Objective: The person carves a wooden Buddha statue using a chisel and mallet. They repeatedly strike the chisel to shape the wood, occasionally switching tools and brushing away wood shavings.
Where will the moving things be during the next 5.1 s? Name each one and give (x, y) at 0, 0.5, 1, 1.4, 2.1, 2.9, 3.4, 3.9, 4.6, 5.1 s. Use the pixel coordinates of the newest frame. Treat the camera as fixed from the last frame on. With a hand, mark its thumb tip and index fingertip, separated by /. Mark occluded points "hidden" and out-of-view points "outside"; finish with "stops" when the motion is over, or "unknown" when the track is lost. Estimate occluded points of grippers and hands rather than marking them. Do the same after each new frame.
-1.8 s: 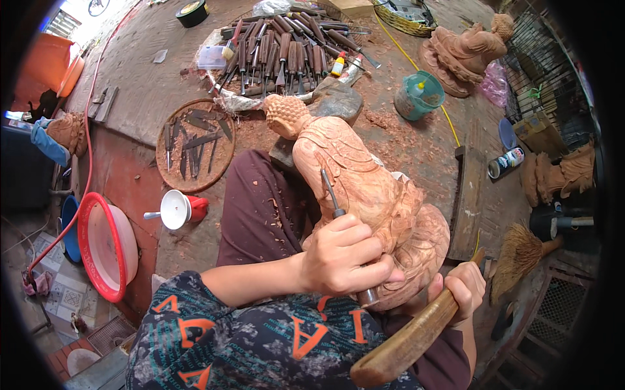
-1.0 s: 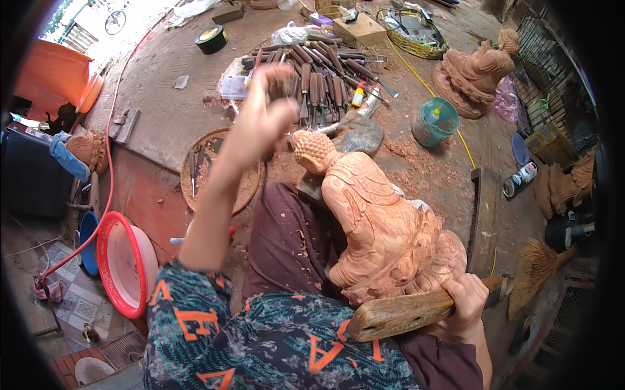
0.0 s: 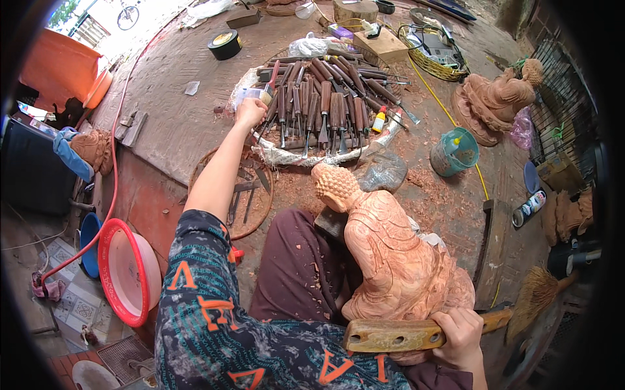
flat wooden mallet: (422, 334) (422, 334) (446, 321) hidden outside outside hidden (476, 379) outside outside
narrow gouge with brown handle: (264, 121) (263, 125) (265, 163) (424, 347) (402, 333) (416, 329) (418, 327) (417, 324) (361, 322) (359, 322)
left hand: (258, 111)/(261, 110) (256, 124)/(258, 117) (267, 152)/(279, 132) (425, 375)/(442, 367) (413, 372)/(428, 378) (434, 370)/(431, 364) (438, 361)/(443, 352) (426, 354)/(441, 341) (381, 371)/(373, 359) (382, 370)/(373, 358)
right hand: (434, 336)/(435, 320) (433, 337)/(436, 319) (440, 330)/(455, 310) (503, 352)/(528, 341) (470, 359)/(498, 355) (479, 364)/(493, 371) (492, 364)/(501, 370) (478, 363)/(499, 356) (453, 362)/(455, 368) (452, 361)/(446, 375)

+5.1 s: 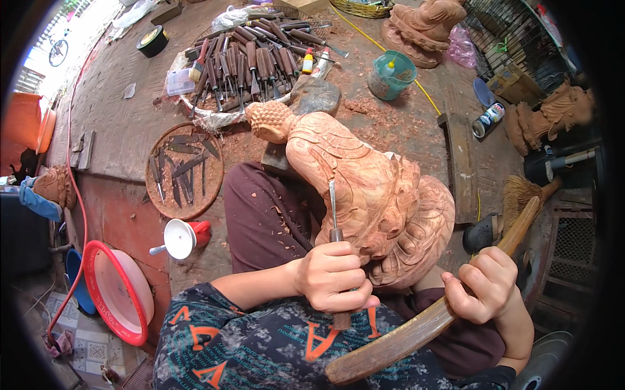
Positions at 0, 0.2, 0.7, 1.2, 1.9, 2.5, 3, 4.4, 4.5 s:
flat wooden mallet: (441, 314) (442, 316) (447, 301) (445, 314) (442, 316) (451, 312) (443, 297) (455, 300) (455, 296)
narrow gouge with brown handle: (337, 252) (338, 251) (341, 247) (335, 251) (331, 252) (333, 249) (336, 249) (343, 239) (344, 239)
left hand: (379, 297)/(364, 285) (381, 294)/(366, 282) (385, 286)/(372, 275) (377, 294)/(366, 280) (375, 297)/(362, 283) (374, 291)/(362, 277) (380, 291)/(367, 278) (391, 268)/(378, 261) (392, 267)/(379, 260)
right hand: (454, 268)/(453, 282) (453, 270)/(453, 285) (469, 252)/(456, 276) (458, 259)/(449, 286) (454, 262)/(446, 287) (465, 257)/(457, 283) (459, 248)/(451, 267) (467, 240)/(460, 262) (468, 241)/(462, 263)

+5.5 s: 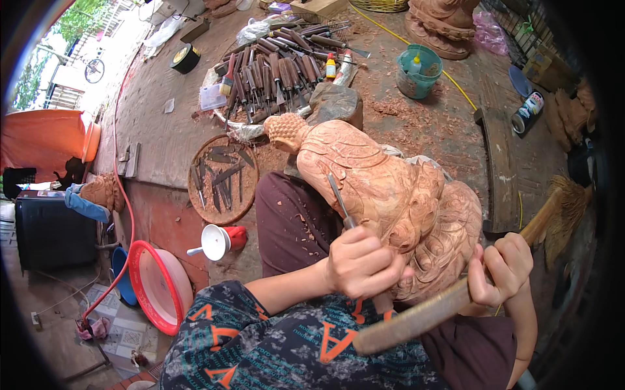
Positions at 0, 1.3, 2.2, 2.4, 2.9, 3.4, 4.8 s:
flat wooden mallet: (461, 292) (462, 296) (482, 285) (481, 283) (477, 291) (476, 285) (465, 320)
narrow gouge with brown handle: (358, 242) (344, 248) (385, 249) (382, 248) (380, 246) (393, 233) (372, 249)
left hand: (411, 268)/(400, 263) (398, 280)/(397, 270) (412, 287)/(442, 287) (411, 285)/(441, 284) (415, 278)/(439, 279) (435, 266)/(444, 245) (413, 294)/(418, 284)
right hand: (484, 243)/(474, 266) (476, 240)/(478, 255) (472, 235)/(490, 230) (469, 239)/(488, 233) (465, 243)/(483, 240) (476, 251)/(494, 245) (463, 263)/(476, 273)

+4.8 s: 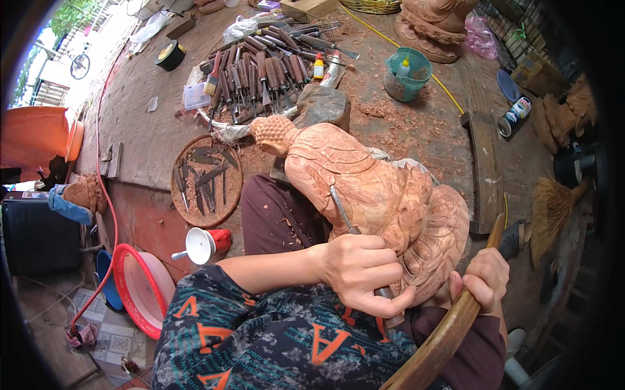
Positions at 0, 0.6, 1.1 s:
flat wooden mallet: (455, 322) (447, 310) (443, 297)
left hand: (404, 297)/(409, 288) (396, 299)/(398, 290) (391, 282)/(397, 280)

